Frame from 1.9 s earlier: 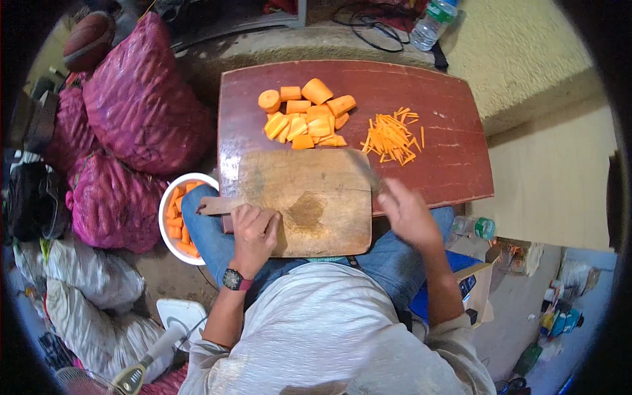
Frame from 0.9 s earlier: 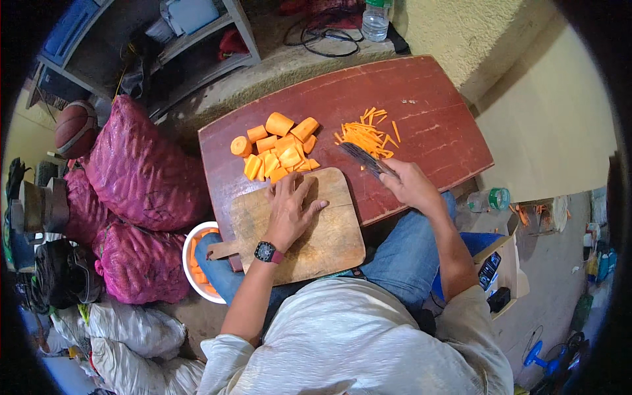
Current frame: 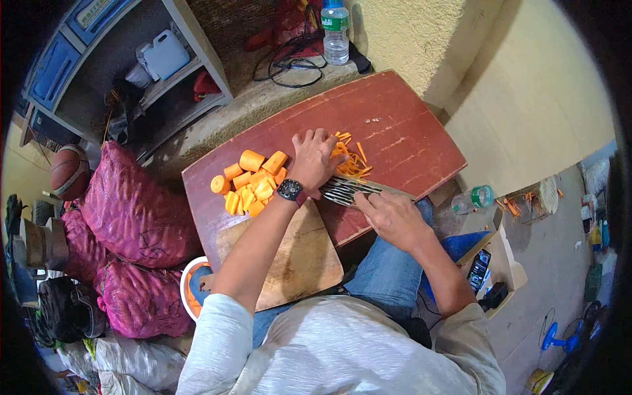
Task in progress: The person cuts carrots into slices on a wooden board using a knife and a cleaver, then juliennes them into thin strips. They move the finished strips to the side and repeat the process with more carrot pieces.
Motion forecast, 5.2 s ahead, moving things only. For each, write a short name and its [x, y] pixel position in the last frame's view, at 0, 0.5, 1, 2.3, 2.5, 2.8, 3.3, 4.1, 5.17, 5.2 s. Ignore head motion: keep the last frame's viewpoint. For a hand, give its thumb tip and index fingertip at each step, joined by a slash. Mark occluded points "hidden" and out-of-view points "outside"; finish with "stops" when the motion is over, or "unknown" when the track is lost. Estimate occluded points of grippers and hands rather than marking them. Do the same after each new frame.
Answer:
kitchen knife with wooden handle: [354, 195] [342, 209] [302, 255] [292, 260] [292, 262] [281, 254] [284, 258] [287, 261] [285, 267] [282, 264]
left hand: [348, 165]/[338, 139] [305, 167]/[303, 155] [275, 196]/[270, 181] [287, 269]/[282, 258] [282, 272]/[282, 258] [283, 270]/[283, 257] [286, 270]/[284, 255] [284, 273]/[284, 257] [283, 274]/[280, 260] [282, 274]/[279, 259]
right hand: [371, 212]/[364, 197] [362, 231]/[357, 211] [324, 273]/[320, 259] [312, 278]/[305, 258] [316, 288]/[309, 266] [304, 278]/[299, 260] [306, 281]/[303, 264] [311, 284]/[305, 266] [305, 286]/[298, 269] [305, 286]/[298, 269]

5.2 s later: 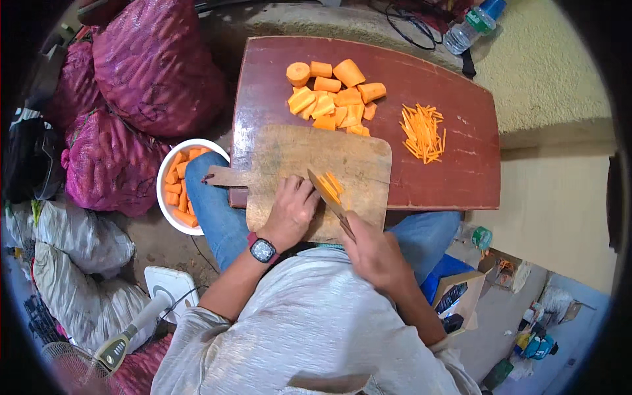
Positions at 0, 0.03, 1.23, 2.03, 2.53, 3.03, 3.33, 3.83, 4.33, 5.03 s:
kitchen knife with wooden handle: [331, 202] [328, 198] [319, 195] [320, 199] [342, 191] [409, 156] [426, 148] [422, 171] [383, 178] [388, 174]
left hand: [313, 207]/[318, 189] [312, 206]/[318, 189] [311, 207]/[314, 192] [311, 207]/[313, 192] [299, 187]/[299, 186] [308, 186]/[305, 185] [392, 151]/[388, 140] [415, 121]/[414, 107] [327, 113]/[324, 93] [343, 104]/[345, 99]
right hand: [343, 234]/[343, 212] [342, 234]/[344, 212] [337, 231]/[338, 209] [337, 231]/[337, 213] [357, 224]/[359, 203] [415, 183]/[416, 169] [434, 177]/[440, 161] [426, 198]/[429, 179] [386, 211]/[392, 189] [389, 199]/[390, 181]

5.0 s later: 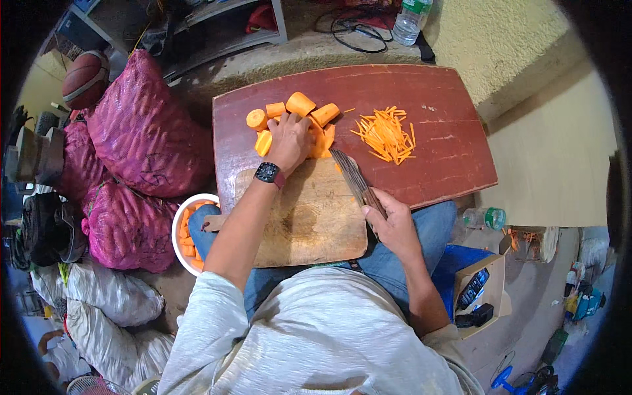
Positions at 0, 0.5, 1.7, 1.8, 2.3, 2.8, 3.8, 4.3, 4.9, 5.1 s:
kitchen knife with wooden handle: [359, 186] [362, 186] [315, 223] [315, 222] [311, 222] [315, 230] [310, 234] [320, 230] [395, 138] [385, 157]
carrot slices: hidden [289, 136] [315, 216] [315, 215] [315, 217] [322, 223] [319, 225] [311, 223] hidden hidden
left hand: [308, 133]/[309, 128] [297, 157]/[306, 153] [311, 240]/[314, 227] [310, 239]/[312, 226] [310, 237]/[310, 225] [308, 241]/[308, 227] [308, 243]/[308, 228] [286, 229]/[283, 225] [312, 215]/[310, 211] [350, 171]/[345, 160]
right hand: [365, 209]/[364, 192] [368, 210]/[366, 195] [338, 253]/[336, 232] [336, 250]/[331, 231] [336, 252]/[332, 233] [335, 257]/[333, 238] [327, 258]/[324, 241] [339, 258]/[337, 241] [408, 159]/[408, 149] [399, 181]/[399, 166]

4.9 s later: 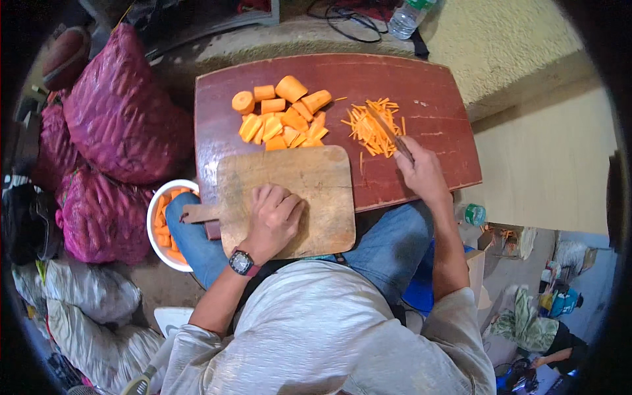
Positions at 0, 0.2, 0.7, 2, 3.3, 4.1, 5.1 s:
kitchen knife with wooden handle: [387, 130] [377, 149] [376, 173] [342, 193] [318, 220] [305, 211] [305, 215]
left hand: [298, 206]/[297, 202] [341, 161]/[337, 150] [341, 118]/[338, 104] [292, 132]/[292, 111] [297, 226]/[297, 210] stops
right hand: [399, 152]/[400, 143] [390, 175]/[391, 159] [391, 203]/[390, 181] [354, 222]/[355, 203] [338, 257]/[338, 235] [323, 239]/[326, 227] [322, 241]/[323, 228]

